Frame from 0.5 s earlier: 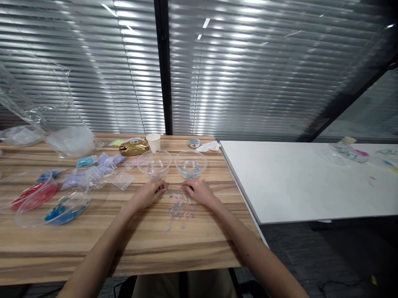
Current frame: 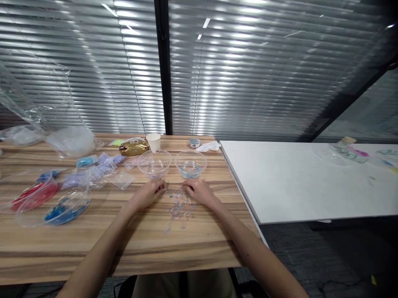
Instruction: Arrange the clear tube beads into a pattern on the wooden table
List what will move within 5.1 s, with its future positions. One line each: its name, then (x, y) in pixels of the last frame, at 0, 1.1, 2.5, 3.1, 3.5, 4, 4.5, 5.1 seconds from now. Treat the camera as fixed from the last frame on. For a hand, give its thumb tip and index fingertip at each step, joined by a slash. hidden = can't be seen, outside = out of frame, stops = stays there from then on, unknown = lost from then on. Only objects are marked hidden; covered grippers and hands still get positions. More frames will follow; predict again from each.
left hand: (165, 189)/(164, 193) (165, 189)/(164, 193) (166, 186)/(166, 189) (167, 188)/(166, 192) (166, 185)/(167, 189) (167, 185)/(168, 189) (167, 184)/(169, 189) (156, 180)/(163, 178)

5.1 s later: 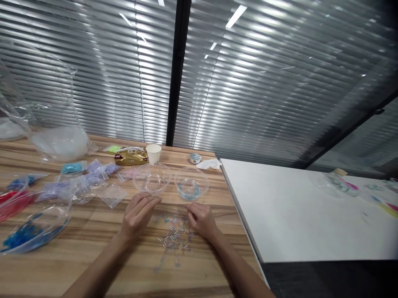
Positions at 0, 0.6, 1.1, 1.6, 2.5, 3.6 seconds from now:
left hand: (154, 202)/(163, 200) (158, 205)/(166, 205) (157, 201)/(163, 202) (150, 200)/(160, 199) (151, 203)/(163, 200) (138, 203)/(149, 197)
right hand: (191, 211)/(183, 210) (191, 210)/(184, 208) (187, 209)/(182, 207) (196, 205)/(190, 205) (193, 210)/(188, 210) (188, 214)/(184, 221)

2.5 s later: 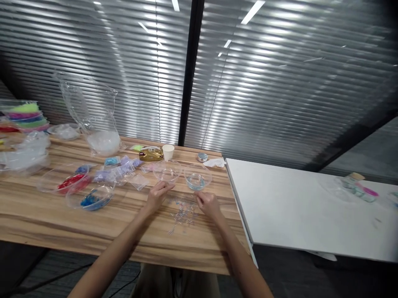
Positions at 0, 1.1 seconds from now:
left hand: (166, 187)/(175, 186) (158, 185)/(165, 182)

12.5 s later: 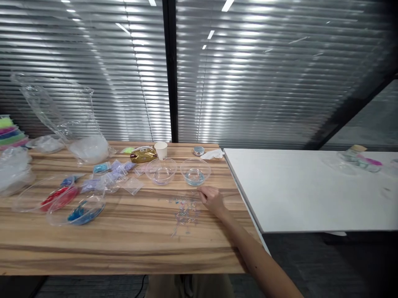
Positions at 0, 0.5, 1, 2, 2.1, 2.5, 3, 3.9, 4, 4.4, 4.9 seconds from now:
right hand: (201, 191)/(196, 193) (201, 192)/(196, 195) (199, 193)/(194, 196) (195, 197)/(189, 199) (193, 197)/(187, 197) (180, 195)/(177, 198) (174, 197)/(170, 198) (179, 199)/(177, 202) (179, 200)/(177, 202) (182, 199)/(181, 201) (182, 198)/(180, 201)

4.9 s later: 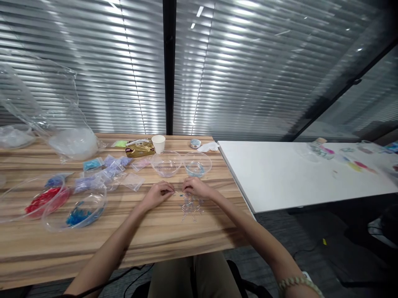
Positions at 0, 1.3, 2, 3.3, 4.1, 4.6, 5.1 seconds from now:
clear plastic bowl with purple beads: (167, 164) (164, 167) (259, 279) outside outside stops
left hand: (174, 192)/(175, 194) (173, 202)/(176, 192) (172, 201)/(170, 202) (175, 220)/(176, 204) (175, 225)/(181, 211) (176, 229)/(181, 213) (183, 253)/(186, 230)
right hand: (185, 190)/(183, 193) (169, 168)/(169, 175) (277, 273)/(283, 283) (197, 276)/(199, 290) (198, 276)/(201, 290) stops

